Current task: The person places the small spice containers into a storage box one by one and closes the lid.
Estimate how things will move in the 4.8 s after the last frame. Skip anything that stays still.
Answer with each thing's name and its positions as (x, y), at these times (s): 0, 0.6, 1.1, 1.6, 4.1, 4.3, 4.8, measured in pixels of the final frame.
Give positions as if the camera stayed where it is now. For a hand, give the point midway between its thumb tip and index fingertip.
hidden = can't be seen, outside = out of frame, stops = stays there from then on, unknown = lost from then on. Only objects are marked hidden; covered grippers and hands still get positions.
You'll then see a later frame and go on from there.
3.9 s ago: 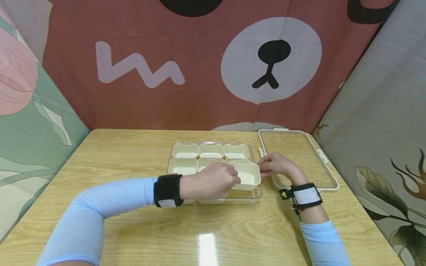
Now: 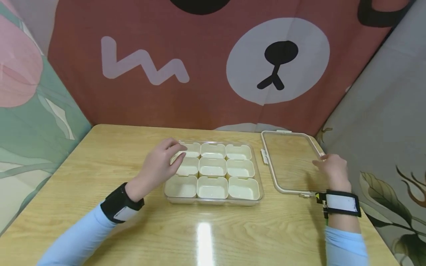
clear box lid with white rim and latches: (300, 163) (300, 163) (299, 163) (299, 162) hidden (290, 162) (300, 158)
left hand: (187, 154) (170, 148) (167, 147) (168, 148) (167, 148) (168, 148) (172, 147)
right hand: (320, 162) (330, 177) (335, 179) (325, 174) unknown

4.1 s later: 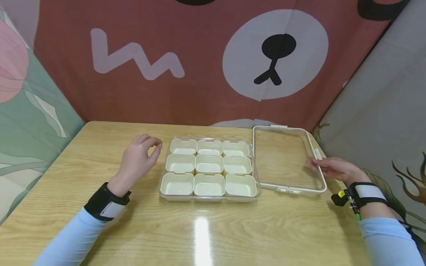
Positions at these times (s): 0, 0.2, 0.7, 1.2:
clear box lid with white rim and latches: hidden (288, 159) (298, 154) (296, 148)
left hand: (162, 146) (163, 146) (167, 145) (174, 135)

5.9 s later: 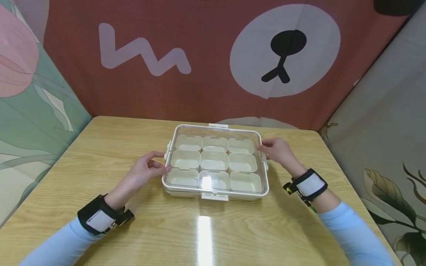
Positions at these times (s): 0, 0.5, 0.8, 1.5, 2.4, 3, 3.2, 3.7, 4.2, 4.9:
right hand: (261, 145) (258, 145) (258, 145) (258, 147) (261, 152) (263, 157) stops

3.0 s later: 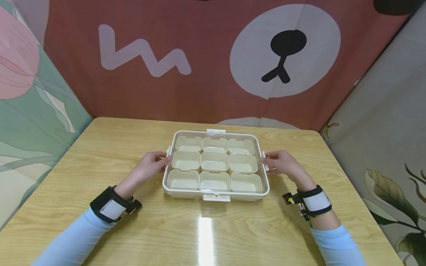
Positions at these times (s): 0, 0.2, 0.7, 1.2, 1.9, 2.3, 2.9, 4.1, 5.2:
left hand: (171, 157) (172, 157) (172, 156) (172, 160) (172, 162) (170, 172) (168, 158) (168, 156) (174, 158)

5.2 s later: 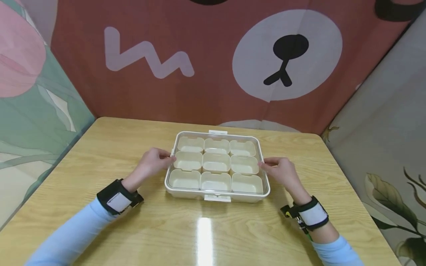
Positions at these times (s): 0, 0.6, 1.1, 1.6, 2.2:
left hand: (176, 158) (175, 154) (206, 140) (219, 139) (221, 139)
right hand: (264, 163) (262, 161) (232, 179) (216, 194) (216, 193)

